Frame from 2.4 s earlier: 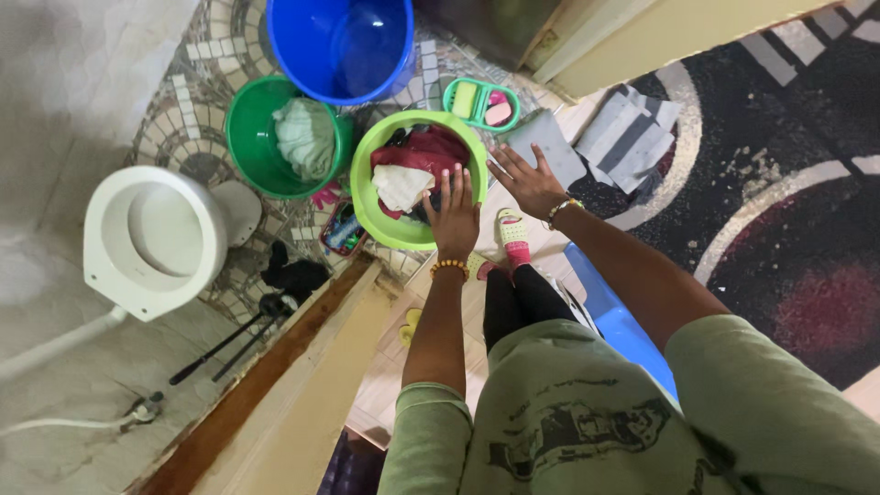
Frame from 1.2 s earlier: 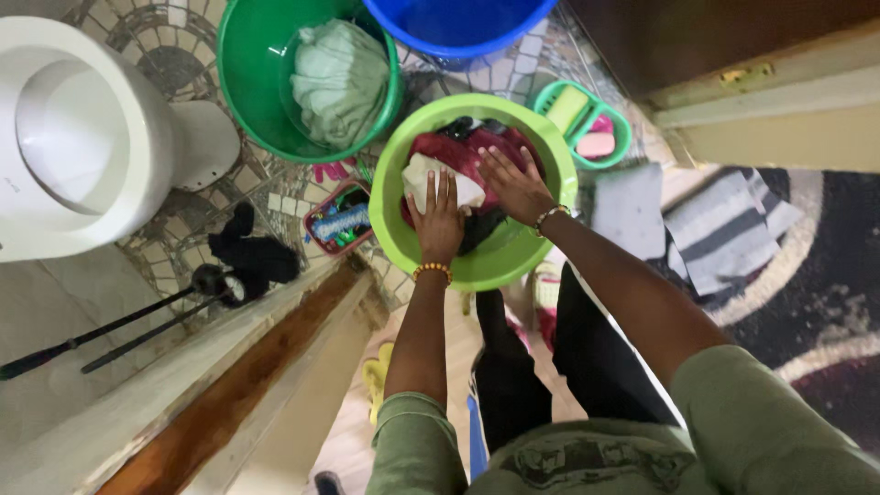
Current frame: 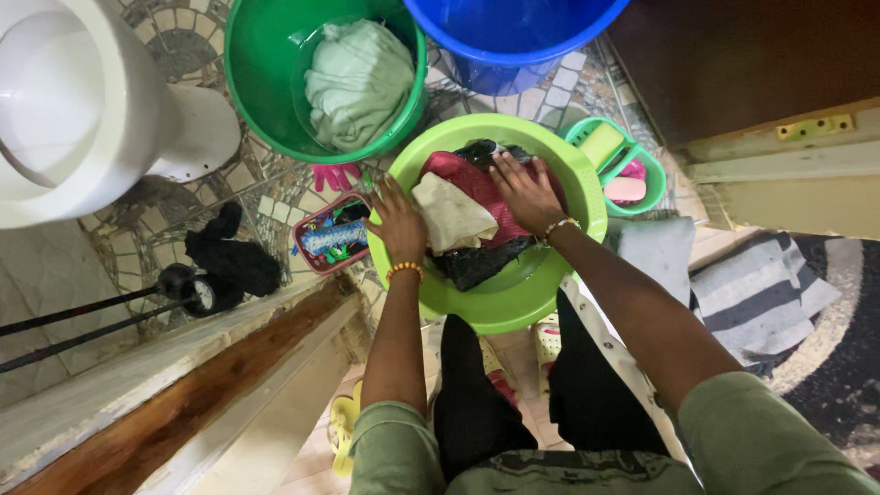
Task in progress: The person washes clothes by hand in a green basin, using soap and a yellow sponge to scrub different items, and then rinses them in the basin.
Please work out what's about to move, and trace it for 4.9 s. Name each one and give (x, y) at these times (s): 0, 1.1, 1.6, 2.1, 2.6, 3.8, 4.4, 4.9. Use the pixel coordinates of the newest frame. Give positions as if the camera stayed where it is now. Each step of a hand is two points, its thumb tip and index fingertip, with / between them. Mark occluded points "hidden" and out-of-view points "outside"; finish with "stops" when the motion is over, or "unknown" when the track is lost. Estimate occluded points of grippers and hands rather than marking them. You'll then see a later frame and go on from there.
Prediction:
left hand: (410, 200)/(387, 175) (399, 238)/(378, 207) (401, 241)/(380, 204) (405, 240)/(383, 204) (400, 243)/(383, 202) (443, 218)/(416, 185) (461, 215)/(441, 193) (444, 216)/(428, 194)
right hand: (513, 195)/(495, 167) (540, 181)/(542, 132) (563, 208)/(555, 141) (567, 208)/(554, 140) (571, 197)/(551, 143) (547, 217)/(538, 175) (517, 273)/(519, 243) (480, 302)/(482, 287)

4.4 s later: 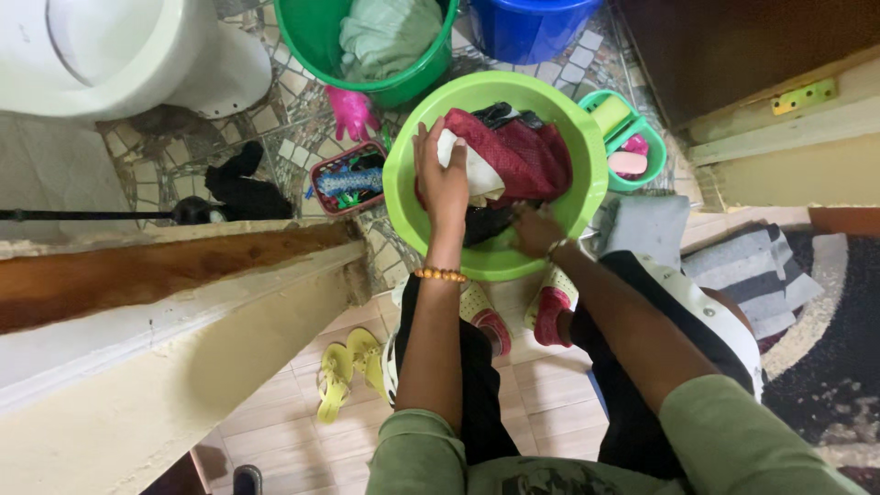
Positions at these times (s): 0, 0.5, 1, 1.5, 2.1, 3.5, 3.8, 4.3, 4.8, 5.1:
yellow-green soap bar: (608, 114) (608, 114) (608, 114) (608, 114) (608, 114) (617, 109) (620, 97) (592, 66) (550, 156) (505, 192)
left hand: (462, 144)/(443, 120) (444, 142)/(429, 118) (454, 143)/(436, 119) (474, 155)/(454, 118) (499, 149)/(480, 104) (583, 148)/(573, 104) (568, 143)/(559, 100) (553, 112)/(529, 80) (495, 121)/(508, 93) (447, 137)/(480, 109)
right hand: (509, 247)/(514, 218) (469, 271)/(471, 260) (472, 282)/(476, 272) (536, 168)/(523, 139) (605, 120)/(631, 110) (586, 130)/(614, 125) (595, 118)/(624, 113) (569, 85)/(594, 39) (535, 124)/(524, 103) (492, 167)/(512, 120)

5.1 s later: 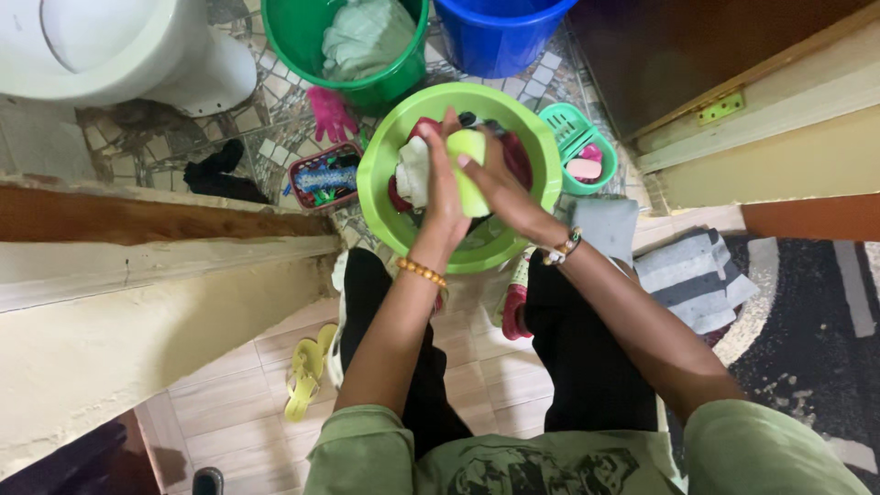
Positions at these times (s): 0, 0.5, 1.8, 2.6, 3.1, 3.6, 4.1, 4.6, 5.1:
yellow-green soap bar: (469, 170) (435, 161) (441, 209) (441, 191) (453, 194) (459, 200) (441, 170) (470, 138) (425, 187)
dark red cloth: (510, 159) (510, 159) (510, 159) (510, 159) (510, 159) (510, 159) (463, 178) (443, 167) (431, 147)
left hand: (422, 129)/(453, 112) (404, 152)/(423, 149) (340, 134)/(371, 120) (347, 137)/(375, 121) (356, 140)/(383, 125) (353, 140)/(380, 124) (369, 140)/(395, 127) (403, 142)/(413, 148) (425, 153)/(447, 150)
right hand: (462, 159)/(481, 122) (427, 155)/(445, 119) (429, 222)/(461, 195) (430, 195)/(441, 174) (445, 204)/(452, 176) (450, 210)/(455, 205) (428, 180)/(431, 166) (454, 152)/(464, 116) (405, 205)/(428, 154)

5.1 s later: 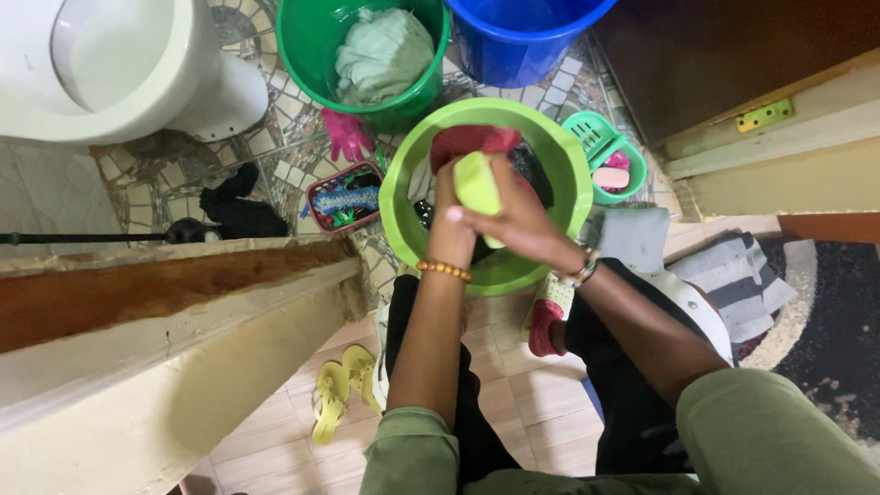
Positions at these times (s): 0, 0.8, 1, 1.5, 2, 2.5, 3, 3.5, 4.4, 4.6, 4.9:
yellow-green soap bar: (478, 195) (508, 165) (519, 161) (555, 139) (515, 179) (535, 131) (553, 131) (527, 146) (545, 166) (544, 145) (555, 132)
dark red cloth: (470, 146) (465, 144) (478, 148) (514, 166) (501, 151) (508, 184) (508, 168) (487, 145) (515, 173) (510, 170) (506, 154)
left hand: (459, 151)/(482, 147) (476, 172)/(481, 146) (475, 174)/(481, 149) (458, 149)/(482, 148) (464, 130)/(479, 133) (483, 155)/(489, 146) (493, 160)/(494, 129) (477, 122)/(481, 107) (507, 138)/(507, 121) (504, 139)/(509, 120) (492, 136)/(495, 126)
right hand: (451, 213)/(472, 155) (498, 140)/(512, 134) (518, 136)/(534, 142) (536, 139)/(533, 105) (494, 203)/(492, 141) (518, 117)/(537, 103) (531, 117)/(533, 91) (497, 140)/(525, 93) (523, 116)/(510, 114) (519, 120)/(510, 107) (534, 124)/(545, 82)

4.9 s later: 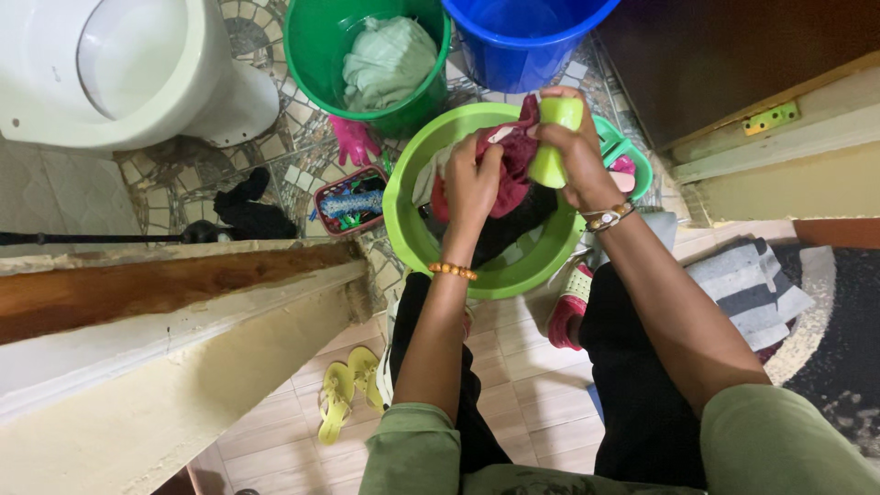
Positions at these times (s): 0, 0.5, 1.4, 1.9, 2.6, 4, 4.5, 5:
yellow-green soap bar: (555, 140) (549, 139) (490, 179) (488, 159) (517, 152) (508, 168) (511, 175) (496, 177)
dark red cloth: (509, 162) (498, 144) (453, 148) (475, 133) (474, 175) (471, 165) (485, 153) (484, 147)
left hand: (495, 145)/(498, 135) (465, 143)/(455, 107) (453, 143)/(469, 134) (472, 143)/(496, 130) (487, 156)/(505, 144) (480, 142)/(500, 130) (531, 161)/(524, 141) (511, 170)/(507, 152)
right hand: (535, 132)/(545, 92) (534, 132)/(529, 93) (452, 175)/(461, 141) (462, 155)/(494, 122) (499, 137)/(522, 124) (489, 140)/(507, 128) (561, 112)/(517, 104) (539, 112)/(495, 108)

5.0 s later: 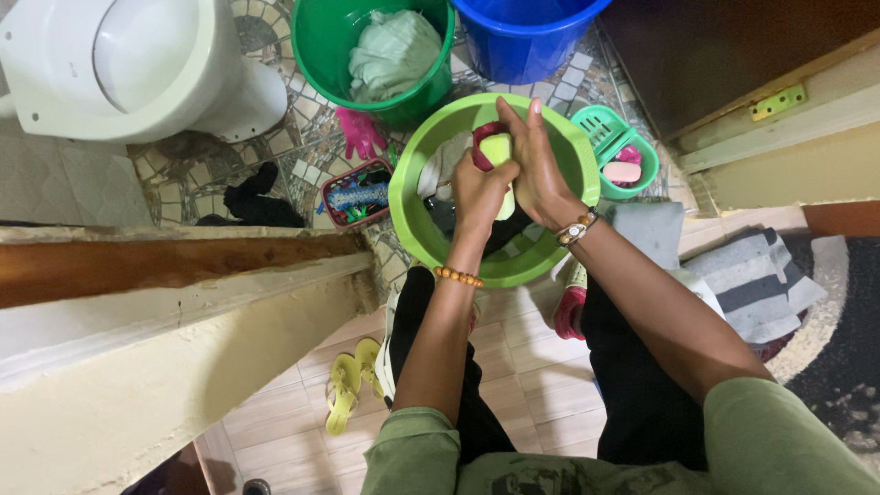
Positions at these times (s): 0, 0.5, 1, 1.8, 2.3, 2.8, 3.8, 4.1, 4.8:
yellow-green soap bar: (498, 170) (490, 174) (482, 167) (471, 133) (453, 97) (476, 162) (481, 188) (486, 171) (470, 164)
dark red cloth: (485, 140) (475, 150) (467, 150) (462, 120) (445, 90) (462, 138) stops
left hand: (513, 164)/(509, 145) (504, 165)/(492, 155) (489, 150)/(479, 136) (484, 122)/(472, 122) (468, 99)/(448, 95) (487, 168)/(459, 160) (489, 184)/(460, 161) (487, 181)/(470, 157) (479, 176)/(454, 159)
right hand: (540, 104)/(497, 102) (525, 112)/(479, 112) (491, 144)/(489, 99) (472, 123)/(479, 87) (461, 95)/(467, 57) (463, 167)/(491, 152) (468, 167)/(486, 168) (464, 164)/(496, 152) (458, 157)/(482, 155)

